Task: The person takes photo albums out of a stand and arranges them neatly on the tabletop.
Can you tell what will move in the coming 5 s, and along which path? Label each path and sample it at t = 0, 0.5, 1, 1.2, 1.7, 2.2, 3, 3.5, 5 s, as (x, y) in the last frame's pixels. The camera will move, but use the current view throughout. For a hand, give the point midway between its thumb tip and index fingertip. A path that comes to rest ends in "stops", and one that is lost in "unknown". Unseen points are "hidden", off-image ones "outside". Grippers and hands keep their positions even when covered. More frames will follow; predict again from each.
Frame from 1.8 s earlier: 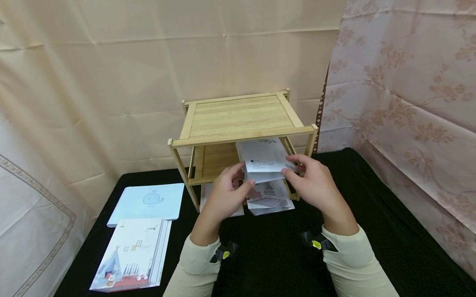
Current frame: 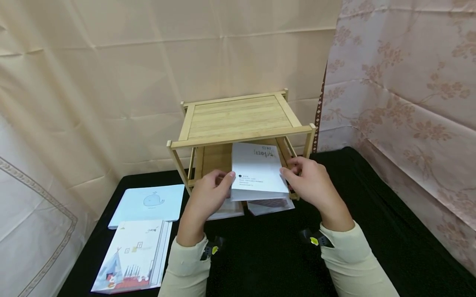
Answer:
white photo album with black lettering: (257, 169) (258, 169) (257, 169) (257, 170) (256, 172) (255, 175) (250, 190) (242, 202) (210, 238)
left hand: (233, 173) (234, 169) (234, 170) (235, 171) (235, 175) (234, 180) (227, 196) (219, 210) (189, 247)
right hand: (285, 166) (280, 167) (280, 167) (280, 167) (279, 171) (277, 175) (272, 191) (264, 205) (231, 244)

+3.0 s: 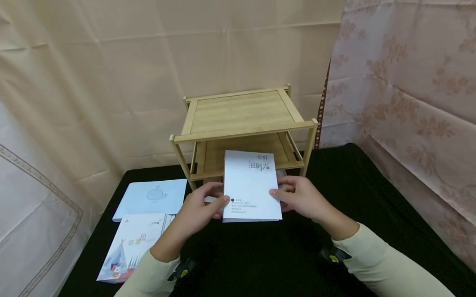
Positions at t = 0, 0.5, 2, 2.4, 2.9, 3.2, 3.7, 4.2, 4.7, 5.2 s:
white photo album with black lettering: (251, 185) (243, 196) (212, 232) (202, 241) (191, 245) stops
left hand: (229, 191) (221, 205) (191, 240) (182, 249) (171, 256) (170, 258) (167, 253) (168, 253) (170, 245) (177, 223)
right hand: (273, 186) (265, 200) (232, 237) (223, 248) (211, 253) (206, 252) (205, 250) (208, 251) (212, 243) (213, 238)

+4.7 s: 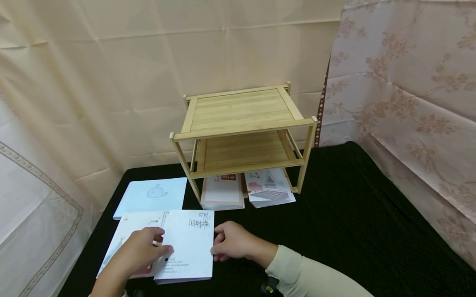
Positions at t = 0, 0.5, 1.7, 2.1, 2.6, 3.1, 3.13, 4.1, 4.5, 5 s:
left hand: (171, 243) (178, 221) (205, 201) (207, 205) (209, 205) (211, 203) (211, 203) (207, 189) stops
right hand: (212, 241) (213, 236) (233, 207) (235, 204) (235, 205) (235, 204) (235, 204) (244, 191) (247, 190) (248, 188)

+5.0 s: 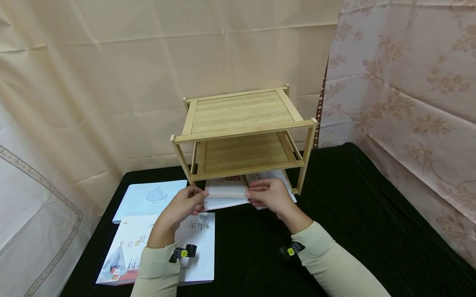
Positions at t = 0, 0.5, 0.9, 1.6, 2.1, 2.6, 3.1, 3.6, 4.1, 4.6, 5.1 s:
pink-bordered photo album with red characters: (226, 187) (227, 187) (228, 189) (234, 195) (235, 198) (237, 203) (238, 212) (239, 220) (238, 233) (239, 240) (241, 240)
left hand: (207, 193) (206, 192) (208, 194) (213, 199) (213, 189) (215, 193) (216, 202) (217, 209) (217, 222) (219, 228) (221, 229)
right hand: (249, 189) (249, 187) (250, 188) (252, 188) (253, 193) (254, 199) (257, 210) (258, 218) (258, 232) (259, 239) (259, 240)

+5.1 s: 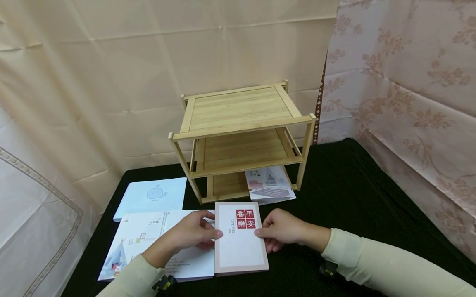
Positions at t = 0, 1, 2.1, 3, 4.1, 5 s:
left hand: (221, 226) (223, 227) (223, 231) (219, 220) (250, 196) (259, 193)
right hand: (258, 236) (260, 236) (260, 238) (264, 232) (289, 195) (291, 190)

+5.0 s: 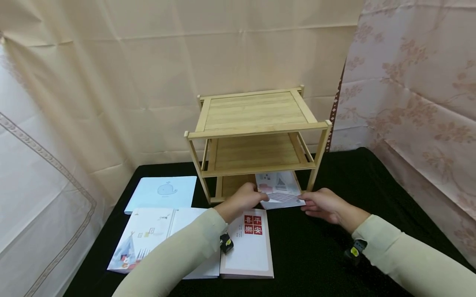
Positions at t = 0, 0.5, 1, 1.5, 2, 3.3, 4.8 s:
illustrated photo album with red spine: (280, 188) (281, 188) (281, 188) (283, 187) (288, 187) (294, 208) (299, 228)
left hand: (268, 196) (267, 195) (267, 194) (267, 190) (270, 190) (275, 220) (282, 242)
right hand: (301, 196) (298, 198) (301, 196) (303, 195) (307, 196) (320, 225) (326, 251)

